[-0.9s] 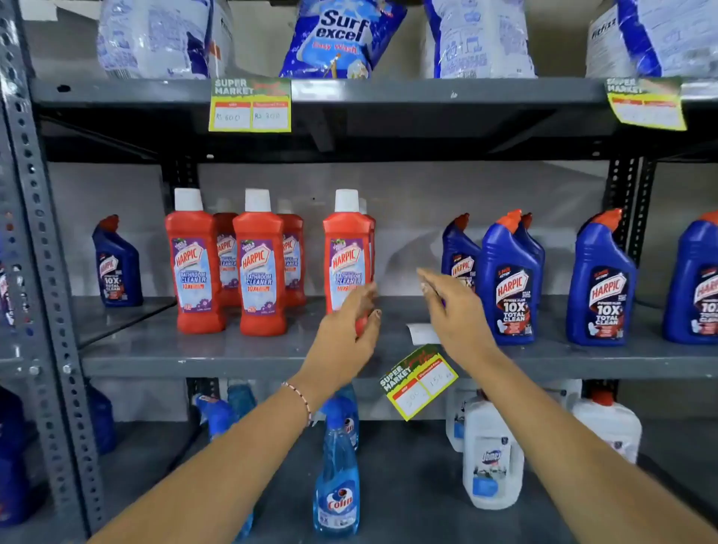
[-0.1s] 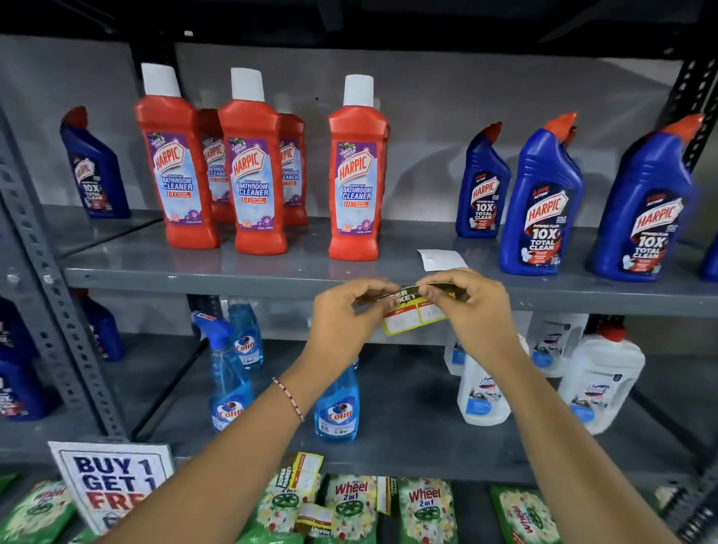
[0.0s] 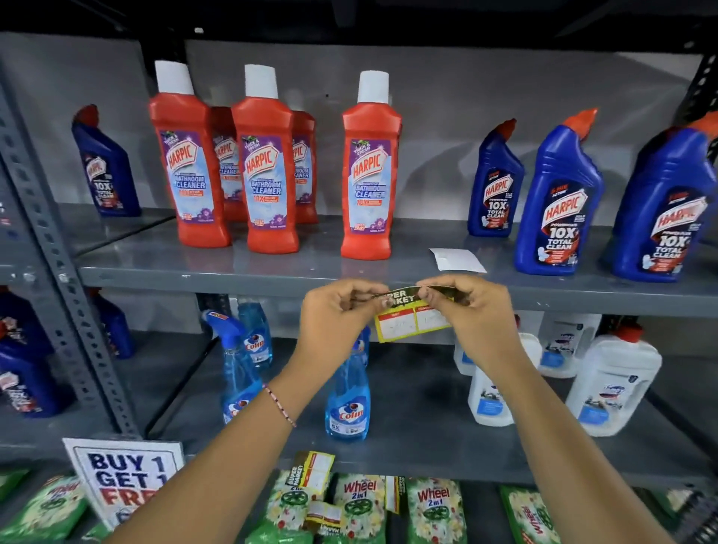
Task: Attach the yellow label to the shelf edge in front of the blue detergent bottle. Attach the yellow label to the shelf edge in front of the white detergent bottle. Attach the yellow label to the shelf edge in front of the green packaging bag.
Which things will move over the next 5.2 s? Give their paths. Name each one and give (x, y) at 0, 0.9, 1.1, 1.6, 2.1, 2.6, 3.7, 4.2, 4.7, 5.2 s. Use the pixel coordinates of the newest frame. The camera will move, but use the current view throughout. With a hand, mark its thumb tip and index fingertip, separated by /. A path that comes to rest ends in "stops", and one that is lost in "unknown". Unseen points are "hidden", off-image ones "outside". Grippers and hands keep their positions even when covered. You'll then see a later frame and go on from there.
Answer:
yellow price label marked 300/150: (411, 314) (265, 306) (267, 304) (265, 313) stops
yellow price label marked 198/99: (458, 260) (458, 260) (458, 260) (458, 260) (462, 258) (476, 273) (642, 323) (626, 327) stops
yellow supermarket price label: hidden (577, 491) (577, 491) (577, 491) (577, 491) (577, 491) (577, 491) (577, 491) (575, 496) (559, 496)
left hand: (383, 306)/(386, 291) (243, 282)/(230, 280) (240, 275)/(208, 273) (386, 257)/(400, 249) (441, 213)/(432, 248) (470, 225)/(466, 264) (631, 304)/(627, 311) (594, 359)/(578, 382) (587, 470)/(592, 474) (562, 483)/(574, 484)
right hand: (422, 294)/(419, 281) (276, 284)/(293, 293) (293, 282)/(315, 294) (471, 259)/(469, 253) (461, 277)/(467, 269) (508, 273)/(505, 279) (680, 302)/(694, 300) (693, 365)/(703, 368) (583, 496)/(583, 499) (591, 493)/(595, 486)

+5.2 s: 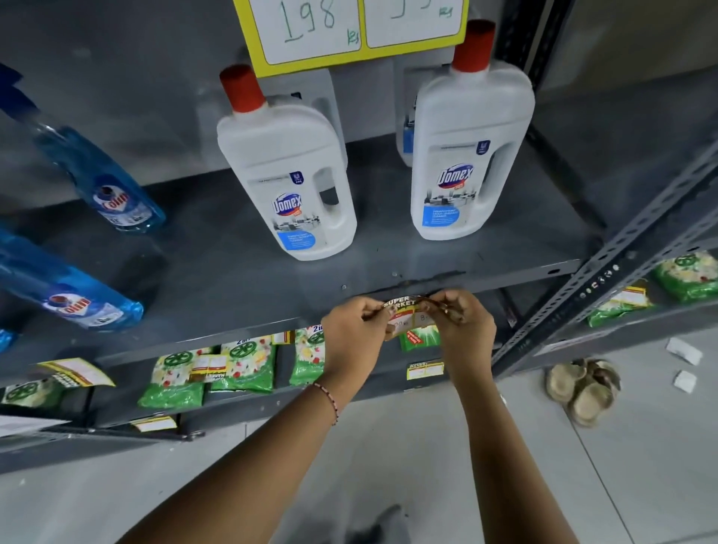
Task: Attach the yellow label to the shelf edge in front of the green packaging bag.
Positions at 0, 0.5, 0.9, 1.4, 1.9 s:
yellow supermarket price label: (405, 313) (415, 316) (435, 310) stops
yellow supermarket price label: (76, 372) (76, 372) (76, 372) (63, 383) (47, 400)
left hand: (387, 310)/(391, 313) (313, 325)/(319, 334) (133, 366)/(134, 365) (67, 382)/(59, 387) (18, 385)/(16, 383)
right hand: (426, 310)/(429, 303) (401, 325)/(415, 328) (162, 367)/(157, 356) (45, 374)/(36, 359) (50, 379)/(58, 377)

